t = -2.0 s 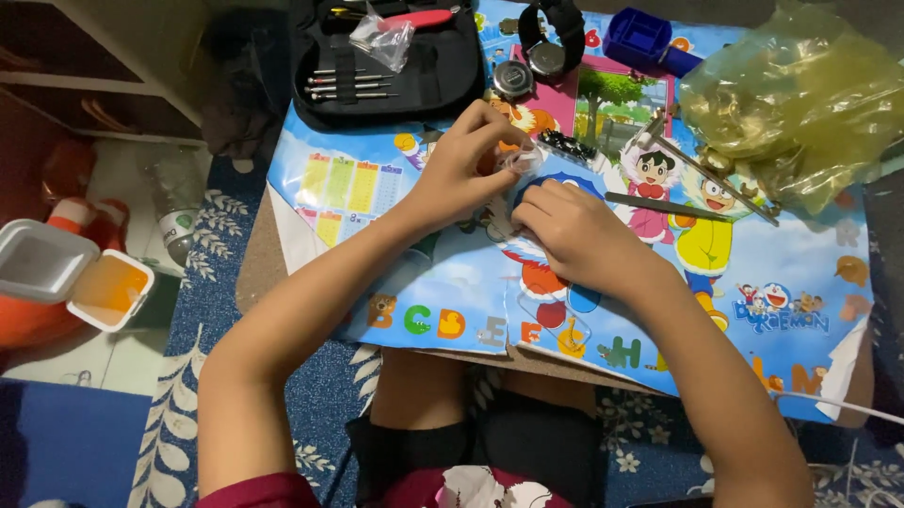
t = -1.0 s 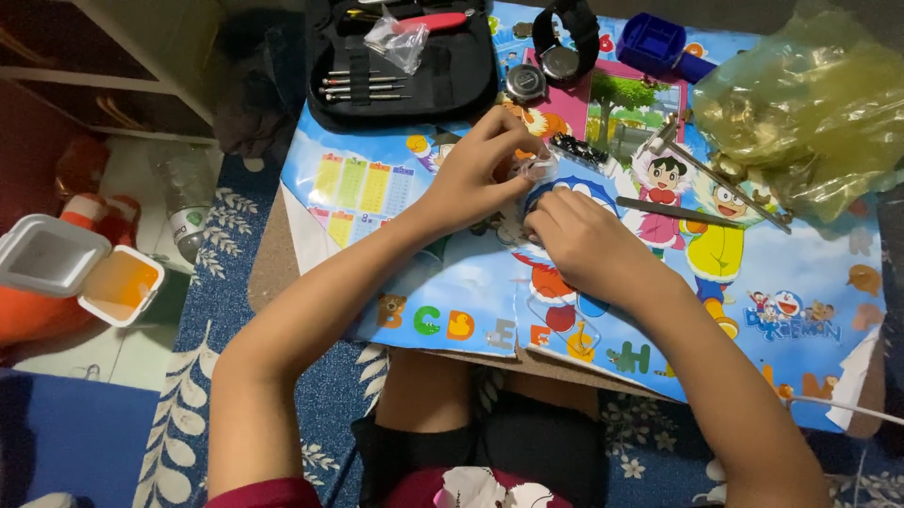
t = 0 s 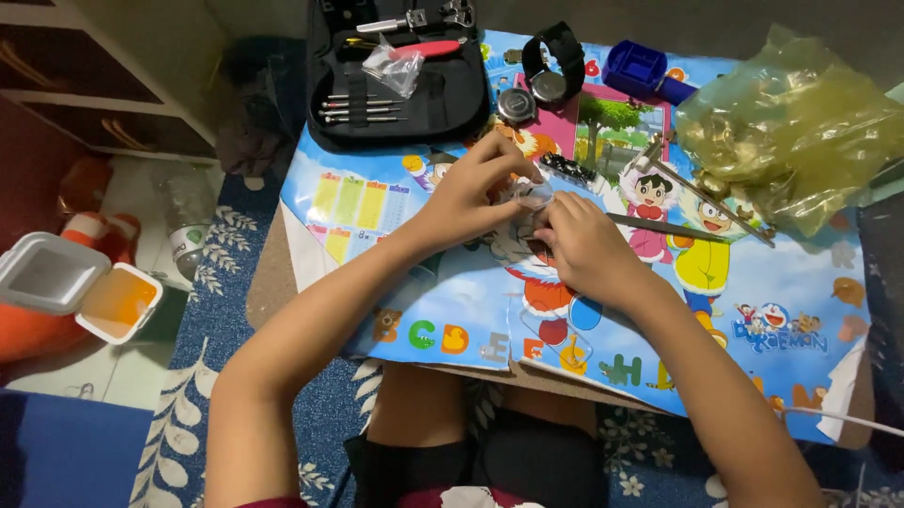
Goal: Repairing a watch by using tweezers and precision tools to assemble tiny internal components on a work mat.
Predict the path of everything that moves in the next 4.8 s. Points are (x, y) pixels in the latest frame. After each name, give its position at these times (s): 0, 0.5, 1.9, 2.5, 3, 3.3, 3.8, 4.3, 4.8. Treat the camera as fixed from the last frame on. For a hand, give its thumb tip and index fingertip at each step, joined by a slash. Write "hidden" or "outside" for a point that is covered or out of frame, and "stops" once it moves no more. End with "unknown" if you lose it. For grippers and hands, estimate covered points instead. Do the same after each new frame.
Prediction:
small clear plastic bag: (531, 195) (531, 202) (533, 208) (539, 220) (541, 224) (535, 221) (533, 222) (532, 220) (527, 167)
left hand: (532, 201)/(535, 181) (540, 212)/(537, 190) (541, 221)/(538, 199) (539, 226)/(538, 207) (542, 234)/(541, 216) (539, 235)/(538, 217) (544, 236)/(539, 216) (544, 232)/(539, 213) (531, 174)/(528, 174)
right hand: (543, 225)/(546, 229) (566, 220)/(559, 217) (549, 209)/(560, 211) (548, 206)/(557, 209) (566, 204)/(556, 211) (575, 210)/(548, 213) (548, 213)/(551, 218) (539, 215)/(550, 206) (548, 273)/(552, 199)

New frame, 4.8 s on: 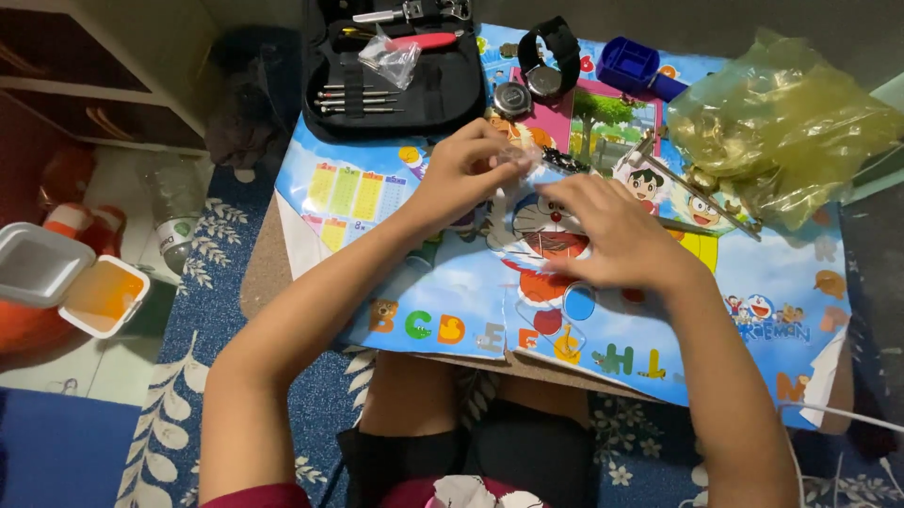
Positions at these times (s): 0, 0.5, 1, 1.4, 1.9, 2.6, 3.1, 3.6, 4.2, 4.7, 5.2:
small clear plastic bag: (520, 159) (511, 152) (504, 158) (504, 158) (504, 158) (504, 158) (504, 158) (504, 158) (518, 152) (544, 206) (543, 200)
left hand: (524, 167)/(520, 167) (512, 160)/(508, 146) (493, 241)/(505, 219) (494, 257)/(479, 241) (518, 241)/(513, 227) (511, 234)/(512, 222) (514, 217)/(512, 208) (530, 186)/(498, 119) (517, 170)/(503, 164) (539, 217)/(528, 202) (540, 220)/(528, 206)
right hand: (540, 266)/(544, 192) (563, 263)/(567, 214) (590, 249)/(586, 231) (574, 243)/(582, 237) (555, 237)/(562, 227) (515, 261)/(560, 228) (525, 254)/(536, 237) (532, 246)/(533, 243) (550, 249)/(532, 239) (573, 190)/(566, 194) (558, 182)/(555, 187)

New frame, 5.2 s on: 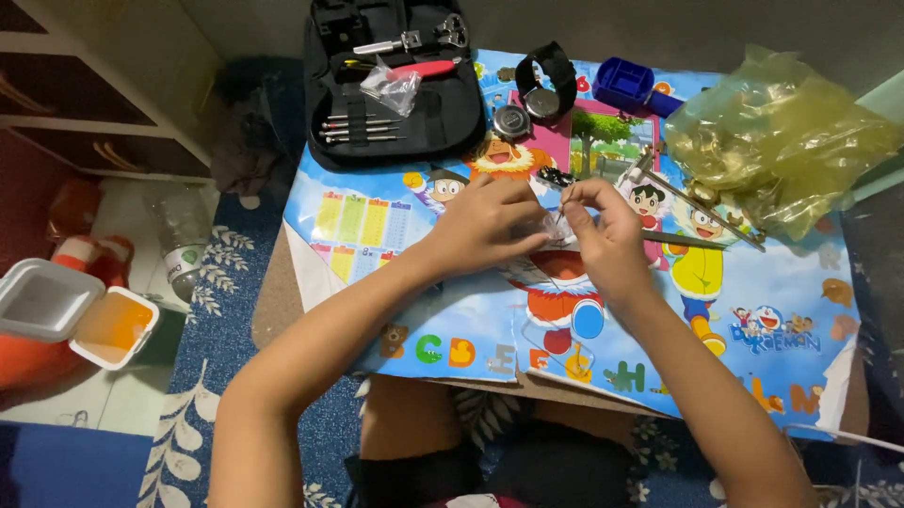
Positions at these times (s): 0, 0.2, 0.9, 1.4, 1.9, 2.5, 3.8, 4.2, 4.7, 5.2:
small clear plastic bag: (554, 222) (551, 227) (541, 207) (535, 194) (542, 197) (531, 180) (538, 186) (535, 188) (553, 204) (543, 201)
left hand: (549, 239)/(536, 226) (545, 238)/(536, 223) (538, 214)/(545, 193) (522, 197)/(546, 176) (522, 200)/(552, 171) (513, 190)/(535, 166) (532, 192)/(529, 158) (530, 193)/(526, 160) (540, 216)/(552, 172) (533, 213)/(546, 170)
right hand: (565, 202)/(562, 207) (562, 208)/(565, 207) (579, 205)/(574, 196) (563, 214)/(557, 192) (562, 207)/(560, 191) (556, 223)/(553, 210) (524, 251)/(533, 239) (527, 252)/(539, 247) (564, 198)/(574, 207) (557, 202)/(560, 201)

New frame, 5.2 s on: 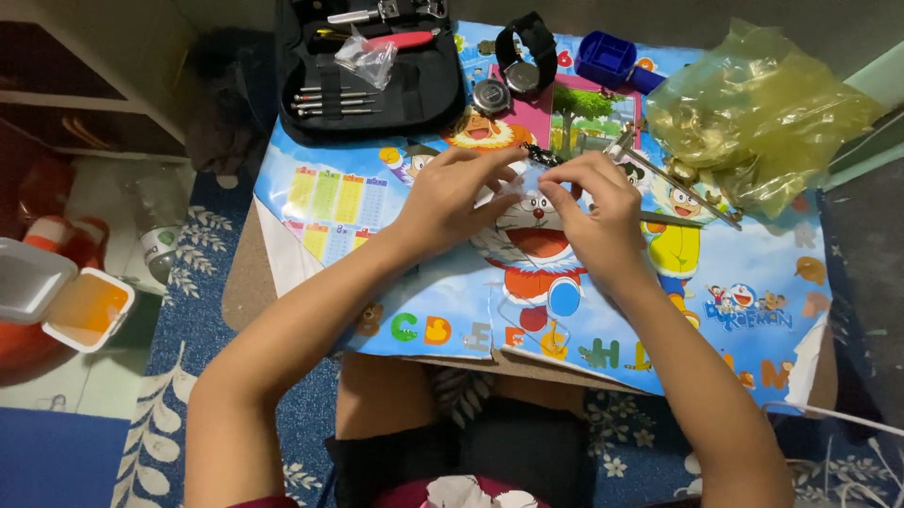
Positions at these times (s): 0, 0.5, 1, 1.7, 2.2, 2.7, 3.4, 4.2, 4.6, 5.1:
left hand: (514, 194)/(525, 148) (506, 186)/(514, 148) (506, 182)/(514, 151) (509, 182)/(517, 151) (508, 185)/(514, 153) (503, 181)/(507, 151) (506, 188)/(510, 153) (503, 182)/(513, 150) (504, 187)/(516, 154) (504, 191)/(517, 161)
right hand: (538, 181)/(540, 181) (516, 265)/(515, 226) (531, 237)/(538, 204) (522, 251)/(539, 209) (494, 249)/(509, 228) (510, 241)/(517, 235) (587, 242)/(567, 201) (558, 232)/(561, 198) (560, 249)/(560, 231) (551, 234)/(548, 232)

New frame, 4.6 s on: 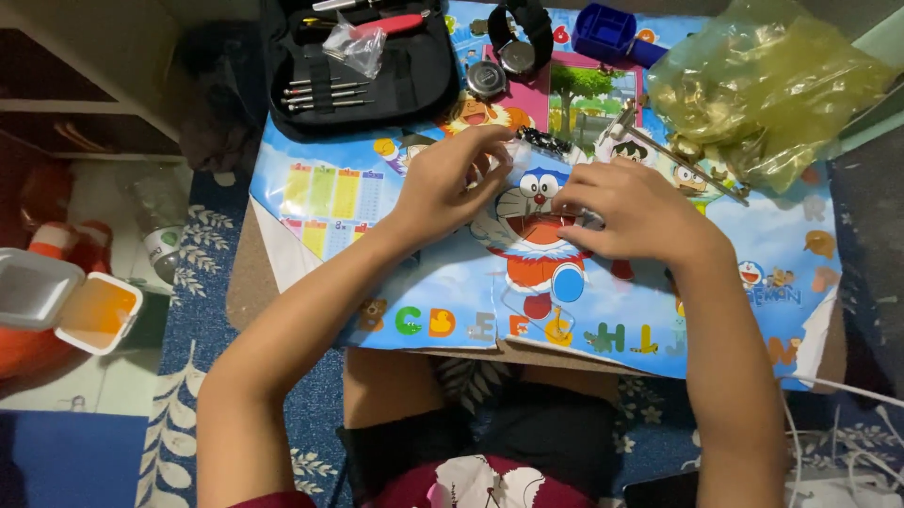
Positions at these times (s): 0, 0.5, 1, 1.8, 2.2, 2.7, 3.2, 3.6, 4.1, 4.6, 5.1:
small clear plastic bag: (511, 154) (512, 160) (518, 165) (522, 168) (520, 163) (520, 163) (532, 175) (530, 183) (525, 182) (497, 131) (506, 143)
left hand: (501, 168)/(512, 133) (501, 173)/(514, 141) (508, 178)/(520, 150) (509, 180)/(521, 151) (508, 177)/(516, 145) (506, 179)/(515, 143) (511, 195)/(525, 149) (518, 200)/(535, 149) (516, 193)/(533, 141) (495, 148)/(484, 95) (502, 159)/(492, 104)
right hand: (562, 229)/(562, 211) (552, 215)/(549, 213) (548, 214)/(555, 209) (524, 225)/(536, 209) (518, 219)/(532, 209) (543, 206)/(547, 208) (553, 168)/(560, 177) (538, 162)/(540, 174) (536, 165)/(530, 173) (549, 229)/(542, 192) (540, 218)/(541, 209)

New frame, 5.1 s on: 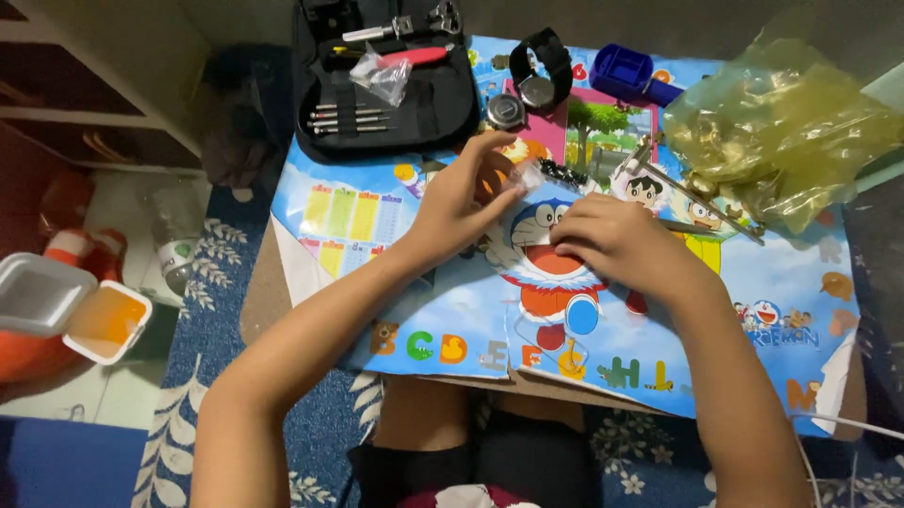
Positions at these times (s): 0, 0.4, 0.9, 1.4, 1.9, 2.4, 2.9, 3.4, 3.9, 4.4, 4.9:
small clear plastic bag: (524, 175) (520, 168) (534, 176) (523, 160) (546, 200) (553, 207) (545, 199) (542, 199) stops
left hand: (519, 190)/(512, 138) (517, 178)/(505, 132) (527, 192)/(523, 149) (521, 175)/(510, 140) (535, 217)/(544, 184) (539, 225)/(553, 191) (532, 214)/(548, 181) (532, 209)/(544, 187) (530, 213)/(538, 197) (530, 213)/(531, 193) (529, 213)/(536, 201)
right hand: (553, 248)/(554, 239) (558, 245)/(560, 244) (562, 246)/(572, 247) (564, 248)/(580, 248) (556, 231)/(562, 222) (576, 189)/(578, 184) (567, 204)/(562, 196) (582, 257)/(586, 253) (590, 249)/(605, 246) (615, 266)/(635, 245) (583, 258)/(606, 258)

